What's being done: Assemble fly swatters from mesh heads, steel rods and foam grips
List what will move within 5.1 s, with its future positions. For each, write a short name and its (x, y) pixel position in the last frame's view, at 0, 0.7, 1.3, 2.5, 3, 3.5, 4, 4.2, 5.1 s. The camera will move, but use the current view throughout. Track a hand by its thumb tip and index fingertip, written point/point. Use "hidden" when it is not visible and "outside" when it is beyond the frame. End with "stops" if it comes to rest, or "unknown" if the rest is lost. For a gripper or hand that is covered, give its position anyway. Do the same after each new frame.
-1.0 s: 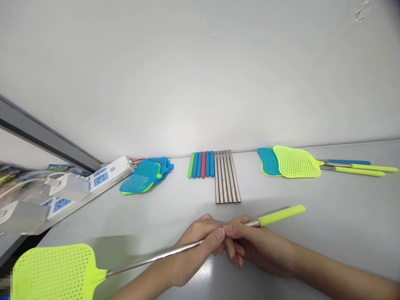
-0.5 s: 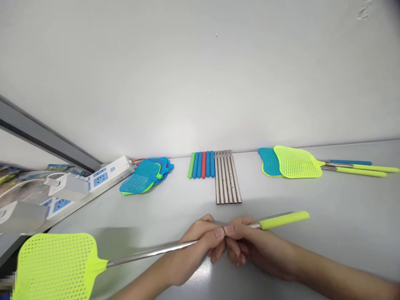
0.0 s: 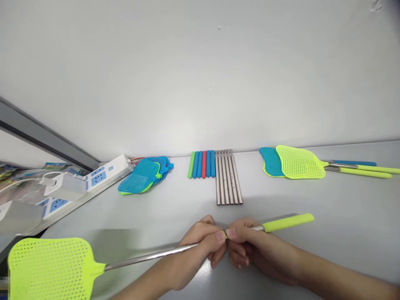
lime green fly swatter with extended steel rod: (174, 250) (174, 252) (173, 243) (172, 229) (170, 226) (171, 225) (172, 220) (173, 215) (173, 248)
left hand: (224, 229)/(213, 267) (223, 229)/(214, 264) (218, 226)/(208, 252) (208, 218)/(193, 239) (203, 213)/(187, 235) (204, 211)/(188, 234) (206, 206)/(193, 232) (209, 205)/(198, 231) (225, 232)/(225, 268)
right hand: (229, 231)/(248, 255) (227, 229)/(247, 253) (231, 224)/(251, 241) (238, 212)/(257, 226) (243, 206)/(259, 220) (244, 204)/(262, 218) (244, 199)/(262, 216) (244, 199)/(260, 220) (229, 218)/(238, 272)

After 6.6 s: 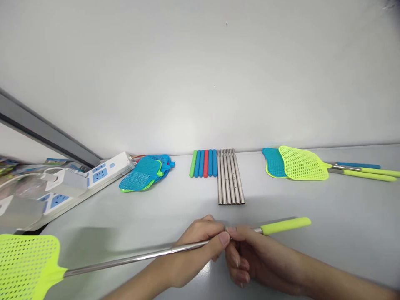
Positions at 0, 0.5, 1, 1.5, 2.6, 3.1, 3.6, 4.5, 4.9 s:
lime green fly swatter with extended steel rod: (174, 249) (175, 250) (174, 245) (173, 250) (176, 246) (176, 246) (177, 238) (172, 240) (175, 237)
left hand: (230, 234)/(231, 270) (230, 233)/(229, 269) (206, 218)/(220, 263) (225, 229)/(218, 262) (235, 237)/(238, 265) (237, 241)/(236, 263) (220, 216)/(218, 254) (223, 218)/(219, 251) (223, 219)/(217, 250)
right hand: (228, 228)/(241, 265) (228, 227)/(242, 264) (227, 226)/(229, 263) (230, 227)/(242, 262) (229, 223)/(240, 262) (229, 222)/(238, 259) (231, 218)/(243, 253) (232, 216)/(247, 245) (231, 216)/(247, 245)

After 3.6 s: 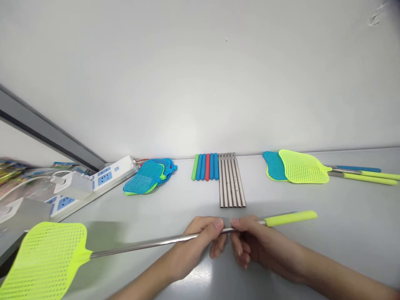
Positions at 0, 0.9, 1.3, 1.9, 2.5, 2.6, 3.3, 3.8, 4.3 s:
left hand: (221, 218)/(219, 255) (225, 219)/(221, 252) (225, 220)/(219, 251) (224, 219)/(218, 248) (223, 219)/(217, 246) (223, 219)/(216, 246) (224, 218)/(228, 250) stops
right hand: (232, 220)/(244, 254) (233, 218)/(248, 247) (232, 218)/(248, 247) (233, 218)/(242, 254) (232, 220)/(242, 254) (232, 219)/(243, 253) (233, 221)/(239, 248) stops

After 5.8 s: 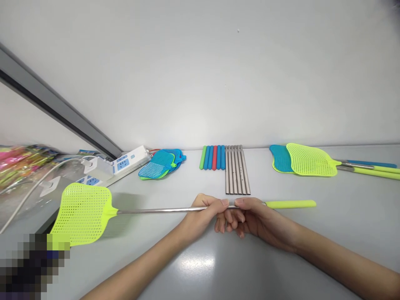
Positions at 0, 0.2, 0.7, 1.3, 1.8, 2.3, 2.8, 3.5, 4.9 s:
lime green fly swatter with extended steel rod: (185, 209) (184, 210) (184, 210) (184, 210) (184, 210) (184, 210) (184, 210) (185, 212) (187, 196)
left hand: (229, 202)/(232, 228) (228, 200)/(227, 228) (228, 199)/(223, 226) (229, 198)/(225, 221) (229, 199)/(225, 222) (228, 198)/(226, 220) (232, 201)/(224, 221) (229, 199)/(222, 223) (223, 192)/(213, 212)
right hand: (236, 201)/(246, 222) (236, 200)/(241, 224) (237, 200)/(237, 224) (236, 198)/(232, 219) (237, 197)/(234, 219) (237, 197)/(233, 219) (237, 198)/(231, 220) (237, 198)/(230, 221) (246, 194)/(258, 209)

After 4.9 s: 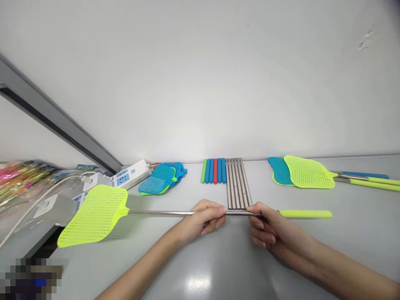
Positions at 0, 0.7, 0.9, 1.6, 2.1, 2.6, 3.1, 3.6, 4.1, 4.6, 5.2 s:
lime green fly swatter with extended steel rod: (191, 213) (189, 212) (189, 213) (189, 218) (189, 220) (189, 219) (189, 219) (190, 222) (187, 224) (182, 236) (182, 233)
left hand: (227, 208)/(217, 230) (222, 207)/(210, 227) (222, 207)/(212, 229) (223, 211)/(216, 234) (225, 211)/(218, 233) (225, 211)/(216, 230) (226, 210)/(215, 232) (225, 213)/(208, 240) (224, 211)/(211, 235) (251, 229)/(239, 252) (236, 214)/(243, 255)
right hand: (250, 209)/(263, 226) (254, 210)/(261, 219) (255, 210)/(260, 219) (255, 208)/(273, 229) (255, 210)/(275, 232) (254, 210)/(271, 230) (254, 209)/(273, 230) (255, 210)/(276, 230) (252, 207)/(271, 233) (244, 217)/(253, 251) (245, 218)/(254, 254)

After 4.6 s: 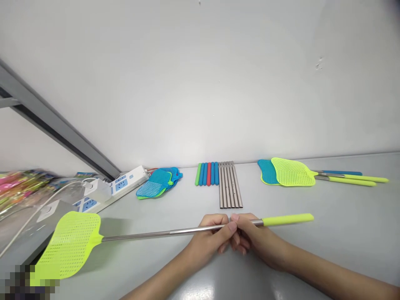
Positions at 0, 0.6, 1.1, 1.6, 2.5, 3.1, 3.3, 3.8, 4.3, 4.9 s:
lime green fly swatter with extended steel rod: (176, 232) (176, 229) (176, 228) (176, 229) (174, 228) (172, 225) (176, 212) (178, 205) (176, 206) (175, 209)
left hand: (236, 222)/(227, 244) (224, 211)/(230, 247) (222, 211)/(224, 241) (220, 216)/(211, 240) (216, 215)/(203, 242) (214, 209)/(205, 244) (215, 209)/(212, 232) (215, 204)/(215, 225) (215, 205)/(215, 226) (216, 207)/(215, 232)
right hand: (232, 214)/(239, 244) (232, 214)/(240, 245) (231, 215)/(241, 241) (232, 217)/(248, 238) (237, 213)/(255, 232) (238, 212)/(252, 235) (239, 207)/(249, 233) (239, 202)/(243, 227) (240, 201)/(240, 230) (238, 203)/(239, 234)

